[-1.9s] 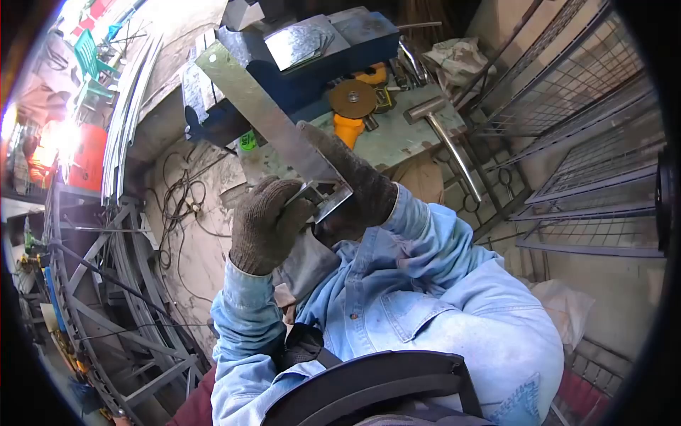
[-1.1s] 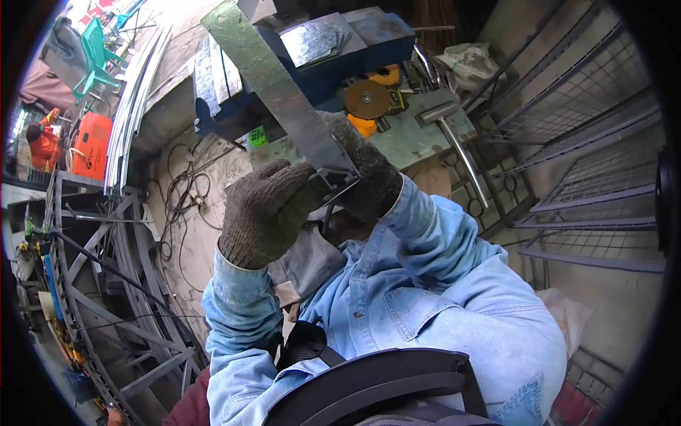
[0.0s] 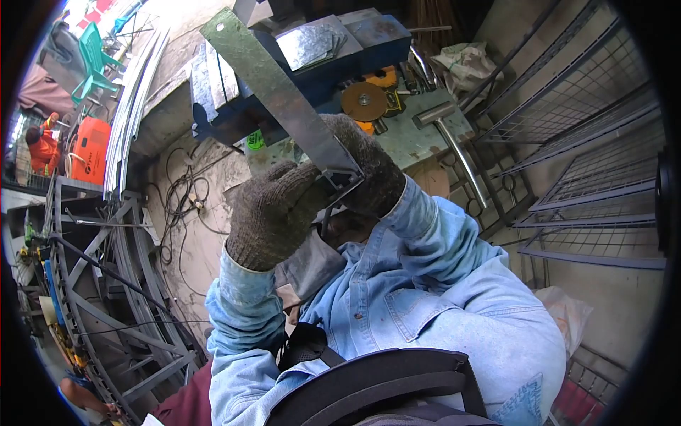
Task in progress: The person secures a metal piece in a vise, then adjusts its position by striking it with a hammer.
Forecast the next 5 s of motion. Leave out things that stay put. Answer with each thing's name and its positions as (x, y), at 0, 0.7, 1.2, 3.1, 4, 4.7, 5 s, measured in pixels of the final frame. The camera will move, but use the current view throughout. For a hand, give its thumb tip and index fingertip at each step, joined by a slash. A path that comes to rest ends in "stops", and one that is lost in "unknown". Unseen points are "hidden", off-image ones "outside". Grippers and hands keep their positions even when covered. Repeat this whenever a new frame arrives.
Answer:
steel try square: (287, 104) (289, 106) (296, 108) (270, 180) (279, 180) stops
bent sheet metal piece: (345, 187) (350, 195) (352, 193) (251, 71) (217, 86) (209, 81) (208, 86)
left hand: (322, 190)/(323, 169) (321, 187)/(323, 170) (322, 185)/(325, 167) (295, 190)/(294, 187) (181, 71)/(182, 62) (194, 90)/(186, 69) (192, 93)/(186, 74)
right hand: (314, 179)/(313, 126) (327, 204)/(329, 124) (330, 200)/(337, 109) (228, 80)/(228, 51) (194, 93)/(194, 76) (196, 68)/(192, 66) (192, 71)/(190, 71)

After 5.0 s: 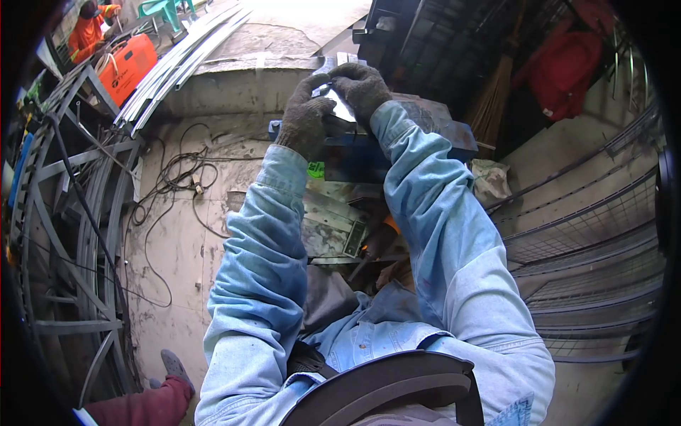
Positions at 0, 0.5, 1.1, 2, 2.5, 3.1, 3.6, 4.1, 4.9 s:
bent sheet metal piece: (339, 104) (340, 104) (340, 110) (337, 118) (336, 116) (379, 185) (411, 243) (413, 260) (421, 232)
left hand: (331, 102)/(327, 79) (332, 102)/(329, 79) (338, 51)/(326, 56) (340, 50)/(337, 72) (343, 49)/(337, 65) (436, 235)/(441, 209) (390, 248)/(388, 243) (378, 207)/(373, 199) (413, 259)/(418, 230)
right hand: (331, 81)/(327, 78) (333, 80)/(330, 76) (332, 78)/(335, 77) (327, 76)/(327, 75) (330, 75)/(328, 74) (372, 247)/(383, 216) (400, 259)/(407, 227) (409, 272)/(412, 252) (386, 251)/(412, 201)

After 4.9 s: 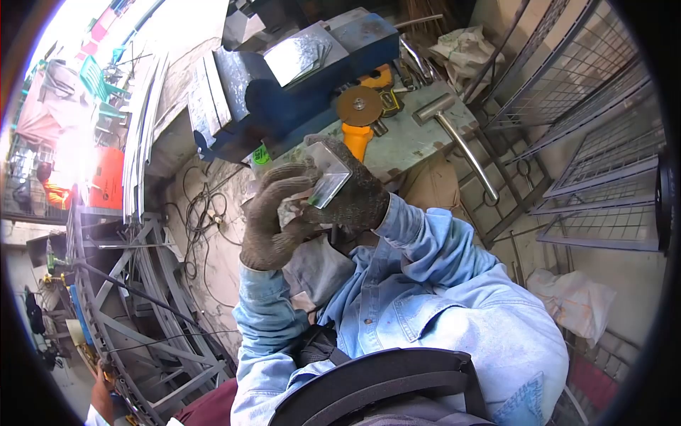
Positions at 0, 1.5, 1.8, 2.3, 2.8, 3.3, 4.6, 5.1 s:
bent sheet metal piece: (329, 178) (330, 181) (344, 194) (349, 188) hidden hidden hidden hidden
left hand: (321, 219)/(313, 183) (359, 209)/(339, 170) (357, 217)/(341, 178) (365, 220)/(351, 182) (328, 154)/(309, 149) (328, 152)/(310, 156) (307, 62)/(296, 28) (299, 83)/(288, 38)
right hand: (305, 217)/(307, 149) (326, 200)/(323, 154) (355, 196)/(330, 190) (357, 199)/(332, 193) (405, 177)/(407, 168) (406, 184)/(405, 175) (406, 178)/(406, 174) (405, 176)/(408, 175)

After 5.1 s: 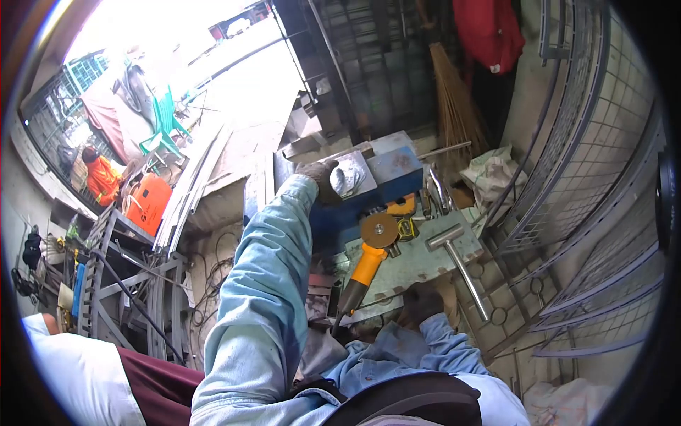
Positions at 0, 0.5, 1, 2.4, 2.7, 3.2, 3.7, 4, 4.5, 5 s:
flat sheet metal plate: (345, 176) (340, 166) (338, 283) (271, 192) (276, 195) (278, 196) (277, 195) (277, 195) (280, 196) (284, 195)
left hand: (334, 204)/(333, 161) (338, 198)/(327, 153) (313, 311)/(344, 280) (272, 235)/(254, 216) (271, 234)/(247, 216) (270, 235)/(249, 219) (271, 237)/(249, 228) (277, 239)/(288, 234) (292, 234)/(300, 231) (290, 232)/(302, 228)
right hand: (406, 293)/(410, 292) (406, 295)/(408, 292) (323, 309)/(316, 261) (253, 231)/(246, 179) (260, 232)/(249, 182) (257, 232)/(255, 182) (256, 229)/(254, 184) (257, 229)/(253, 184) (260, 231)/(257, 181) (270, 235)/(256, 185)

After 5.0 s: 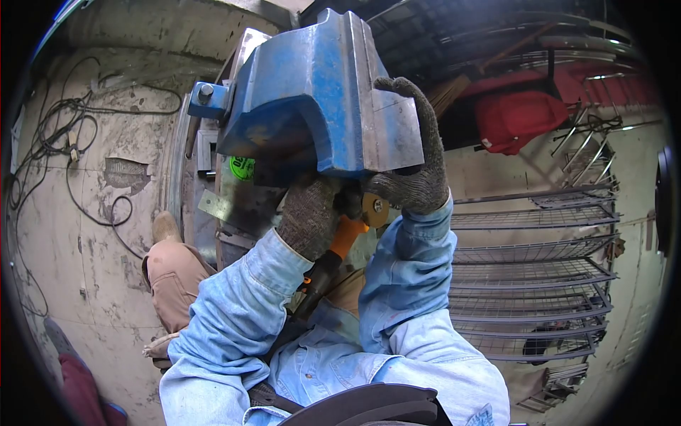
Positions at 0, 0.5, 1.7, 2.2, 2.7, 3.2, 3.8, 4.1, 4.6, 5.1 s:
vise handle bar: (193, 130) (193, 130) (205, 98) (202, 91) (205, 63) (196, 133) (197, 132) (197, 121) (201, 112) (211, 94)
left hand: (346, 180)/(353, 179) (343, 170)/(355, 173) (231, 113)/(239, 115) (214, 99)/(209, 78) (266, 4)/outside (257, 271)/(252, 248) (205, 223)/(199, 211) (197, 190)/(192, 184) (195, 158)/(185, 153) (221, 77)/(214, 64)
right hand: (360, 188)/(401, 85) (395, 183)/(408, 79) (402, 173)/(410, 78) (397, 176)/(402, 86) (387, 172)/(407, 86) (398, 175)/(402, 84) (403, 179)/(405, 83) (397, 177)/(404, 81) (403, 178)/(406, 81) (397, 181)/(403, 83)

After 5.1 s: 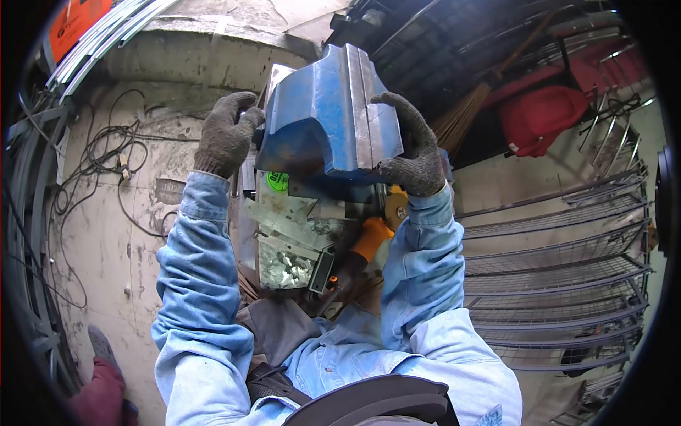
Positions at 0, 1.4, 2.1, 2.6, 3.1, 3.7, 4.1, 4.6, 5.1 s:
vise handle bar: (249, 122) (261, 111) (264, 107) (258, 115) (246, 114) stops
left hand: (251, 109)/(245, 99) (262, 81)/(255, 82) (264, 109)/(267, 122) (257, 125)/(263, 133) (254, 128)/(260, 134) (257, 119)/(264, 128) stops

